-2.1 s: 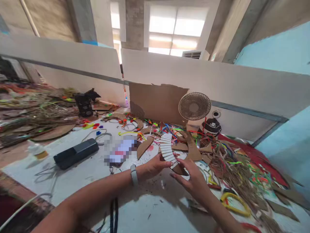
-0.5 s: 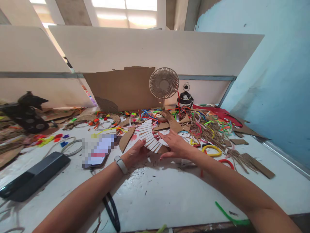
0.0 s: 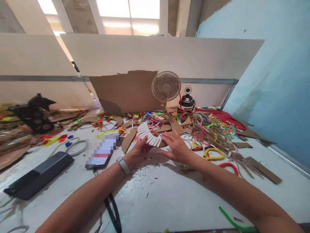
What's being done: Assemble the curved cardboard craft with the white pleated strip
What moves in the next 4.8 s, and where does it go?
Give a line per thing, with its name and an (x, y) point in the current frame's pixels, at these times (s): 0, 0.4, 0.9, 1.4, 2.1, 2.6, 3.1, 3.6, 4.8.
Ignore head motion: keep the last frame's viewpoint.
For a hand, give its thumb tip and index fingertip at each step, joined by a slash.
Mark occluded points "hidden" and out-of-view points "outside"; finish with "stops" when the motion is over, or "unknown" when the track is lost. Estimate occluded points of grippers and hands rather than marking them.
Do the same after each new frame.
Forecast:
cardboard crescent with white pleated strips: (151, 138) (153, 140) (152, 139) (152, 138) (151, 146) (144, 132) (150, 127) (151, 128) (152, 129)
left hand: (148, 136)/(152, 131) (152, 140)/(156, 134) (155, 144)/(157, 136) (156, 142)/(157, 136) (148, 129)/(152, 133) (149, 120)/(150, 127) (157, 115)/(155, 124) (160, 118)/(154, 125) (161, 119)/(156, 126)
right hand: (159, 153)/(160, 137) (158, 156)/(160, 144) (156, 155)/(160, 147) (158, 152)/(160, 146) (156, 140)/(159, 146) (151, 139)/(153, 143) (156, 133)/(157, 137) (155, 136)/(153, 138) (155, 138)/(153, 140)

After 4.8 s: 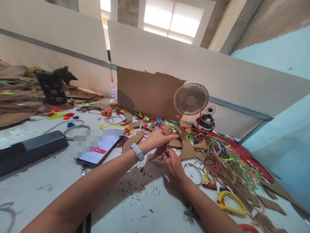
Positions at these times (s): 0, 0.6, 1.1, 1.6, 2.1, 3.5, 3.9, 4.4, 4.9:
cardboard crescent with white pleated strips: (164, 142) (164, 142) (164, 142) (165, 142) (165, 142) (167, 140) (171, 140) (170, 138) (168, 140)
left hand: (179, 136)/(168, 141) (178, 137)/(167, 141) (178, 137)/(166, 141) (179, 139)/(167, 141) (179, 139)/(167, 140) (179, 140)/(168, 141) (182, 144)/(170, 141) (183, 139)/(171, 139) (181, 137)/(171, 139)
right hand: (164, 155)/(161, 156) (165, 155)/(161, 157) (164, 155)/(161, 157) (163, 156)/(162, 158) (165, 155)/(162, 158) (165, 156)/(162, 160) (167, 157)/(164, 160) (165, 156)/(168, 160) (170, 155)/(168, 159)

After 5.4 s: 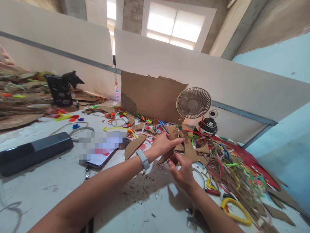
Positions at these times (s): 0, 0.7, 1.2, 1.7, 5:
cardboard crescent with white pleated strips: (170, 144) (171, 144) (171, 144) (166, 148) (166, 135)
left hand: (183, 139)/(173, 142) (183, 141)/(173, 143) (185, 142)/(174, 145) (180, 135)/(177, 142) (163, 122)/(173, 131)
right hand: (170, 160)/(170, 163) (173, 159)/(170, 164) (172, 159)/(170, 164) (173, 157)/(171, 161) (284, 203)/(262, 232)

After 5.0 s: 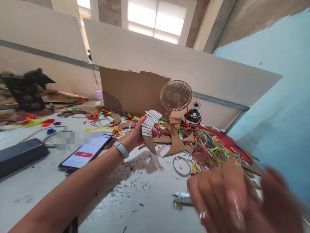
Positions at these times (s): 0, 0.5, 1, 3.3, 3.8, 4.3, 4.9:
cardboard crescent with white pleated strips: (149, 128) (157, 129) (161, 129) (156, 131) (158, 133) (154, 132) (147, 155)
left hand: (145, 115)/(156, 124) (156, 122)/(163, 127) (165, 130)/(167, 128) unknown
right hand: (234, 168)/(216, 194) (159, 140)/(157, 136) (156, 145)/(156, 143) (157, 149)/(164, 142) (158, 149)/(165, 142) (162, 146)/(162, 133) (164, 143)/(156, 136)

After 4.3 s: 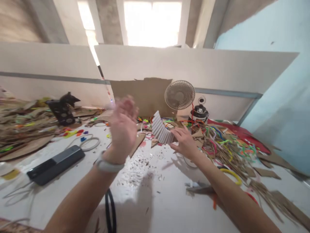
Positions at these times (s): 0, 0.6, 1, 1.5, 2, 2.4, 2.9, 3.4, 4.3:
cardboard crescent with white pleated strips: (162, 131) (158, 151) (164, 143) (165, 147) (164, 145) (163, 144) (163, 144) (163, 144) (163, 146)
right hand: (171, 143)/(170, 132) (172, 140)/(164, 134) (174, 133)/(172, 135) (168, 137)/(171, 143) (170, 136)/(169, 140) (168, 138)/(167, 139) (169, 139)/(167, 141) (170, 139)/(167, 142) (170, 140)/(169, 144)

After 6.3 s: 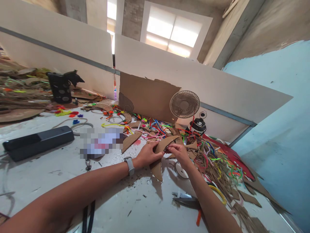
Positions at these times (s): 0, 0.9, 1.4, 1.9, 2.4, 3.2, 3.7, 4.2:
cardboard crescent with white pleated strips: (159, 150) (162, 152) (160, 153) (158, 150) (158, 150) (151, 148) (150, 148) (149, 140)
small white strip: hidden hidden hidden hidden hidden (165, 144) (182, 138) (192, 164)
left hand: (163, 153)/(164, 144) (165, 156)/(164, 144) (165, 156)/(163, 143) (162, 150)/(160, 147) (162, 150)/(161, 147) (158, 139)/(163, 149) (155, 138)/(161, 149) (158, 137)/(160, 142)
right hand: (168, 148)/(166, 150) (169, 147)/(166, 149) (172, 144)/(168, 146) (167, 145)/(165, 147) (166, 146)/(165, 148) (168, 144)/(166, 147) (185, 140)/(184, 142) (192, 166)/(195, 171)

